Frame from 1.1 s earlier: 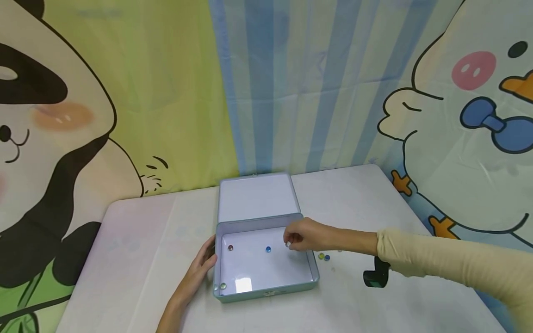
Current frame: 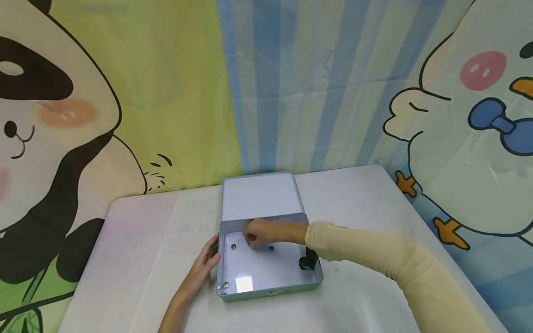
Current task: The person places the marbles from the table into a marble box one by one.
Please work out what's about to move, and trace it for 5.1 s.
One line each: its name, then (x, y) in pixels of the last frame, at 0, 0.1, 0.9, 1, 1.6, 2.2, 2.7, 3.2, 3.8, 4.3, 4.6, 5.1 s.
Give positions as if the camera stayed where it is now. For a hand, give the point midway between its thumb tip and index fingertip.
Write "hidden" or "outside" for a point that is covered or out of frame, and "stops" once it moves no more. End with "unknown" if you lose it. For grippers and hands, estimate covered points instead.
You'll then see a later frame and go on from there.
amber glass marble: (249, 242) (249, 243) (228, 281) stops
yellow glass marble: (325, 256) (325, 256) (325, 256) (325, 256) (325, 256) (325, 256) (325, 255) (325, 256) (327, 245) (327, 253) (319, 248) (290, 234)
right hand: (247, 247) (247, 248) (252, 247) (257, 246) (314, 263) (335, 259) (325, 259) (322, 259) (326, 250) (326, 258) (318, 251) (288, 236)

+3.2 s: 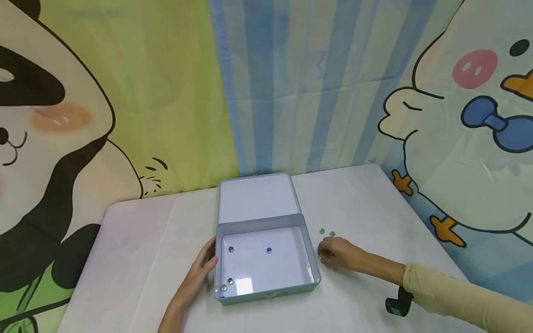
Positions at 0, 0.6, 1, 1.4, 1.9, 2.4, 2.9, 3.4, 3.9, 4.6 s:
yellow glass marble: (321, 256) (323, 245) (322, 253) (315, 247) (286, 233) (268, 237) (262, 241) (262, 242) (224, 278) (224, 278)
right hand: (320, 260) (323, 250) (323, 258) (314, 251) (285, 237) (267, 241) (261, 244) (261, 244) (294, 246) (340, 250)

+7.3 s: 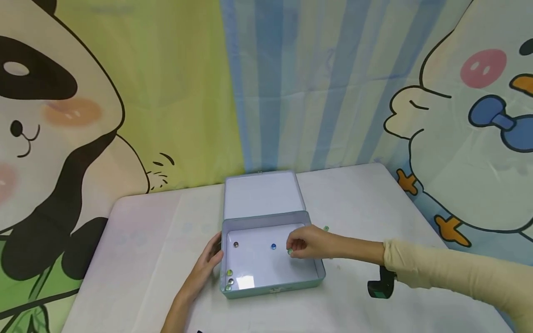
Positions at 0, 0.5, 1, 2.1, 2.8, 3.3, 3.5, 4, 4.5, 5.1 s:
green glass marble: (290, 252) (267, 254) (268, 257) stops
green glass marble: (345, 247) (345, 247) (345, 247) (345, 247) (344, 246) (341, 248) (341, 249) (333, 232) (313, 227) (286, 225)
right hand: (289, 257) (267, 259) (267, 262) (339, 228) (342, 250) (339, 252) (338, 252) (333, 237) (312, 231) (287, 230)

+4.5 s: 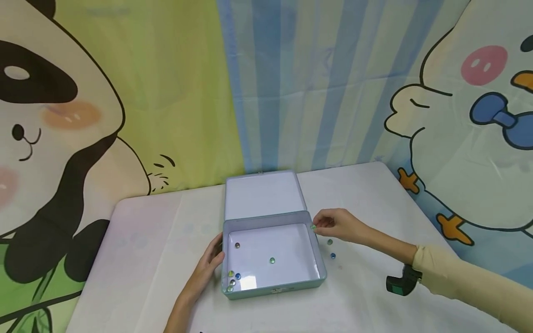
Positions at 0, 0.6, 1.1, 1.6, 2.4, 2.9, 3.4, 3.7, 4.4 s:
green glass marble: (314, 228) (286, 226) (273, 234) (260, 241) (258, 240) (252, 254) stops
right hand: (314, 231) (288, 230) (275, 236) (264, 244) (264, 243) (285, 245) (327, 256) (338, 266) (334, 258)

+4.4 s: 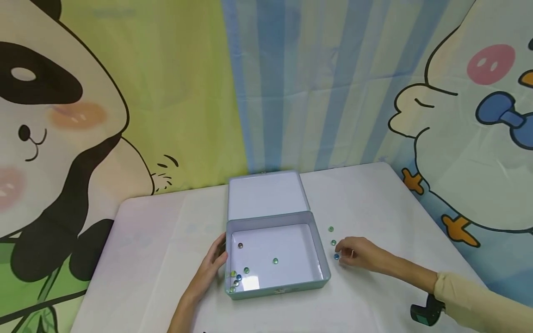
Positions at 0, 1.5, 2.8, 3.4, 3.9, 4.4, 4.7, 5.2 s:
blue glass marble: (336, 256) (327, 249) (264, 239) (261, 240) (252, 275) stops
right hand: (338, 259) (327, 253) (265, 243) (264, 245) (271, 241) (317, 219) (340, 225) (336, 236)

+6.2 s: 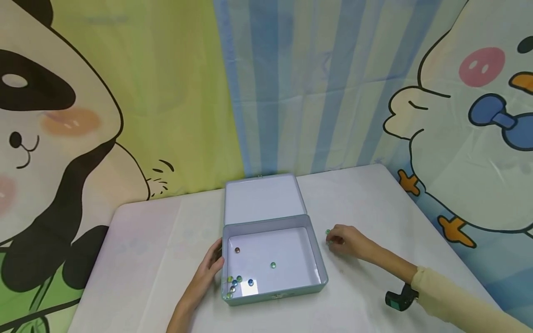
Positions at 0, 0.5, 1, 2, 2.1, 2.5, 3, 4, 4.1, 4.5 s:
teal glass marble: (330, 243) (321, 227) (287, 233) (261, 242) (259, 242) (259, 242) (257, 260) stops
right hand: (329, 245) (320, 231) (285, 236) (260, 248) (260, 248) (259, 248) (261, 244) (324, 227) (325, 230) (327, 234)

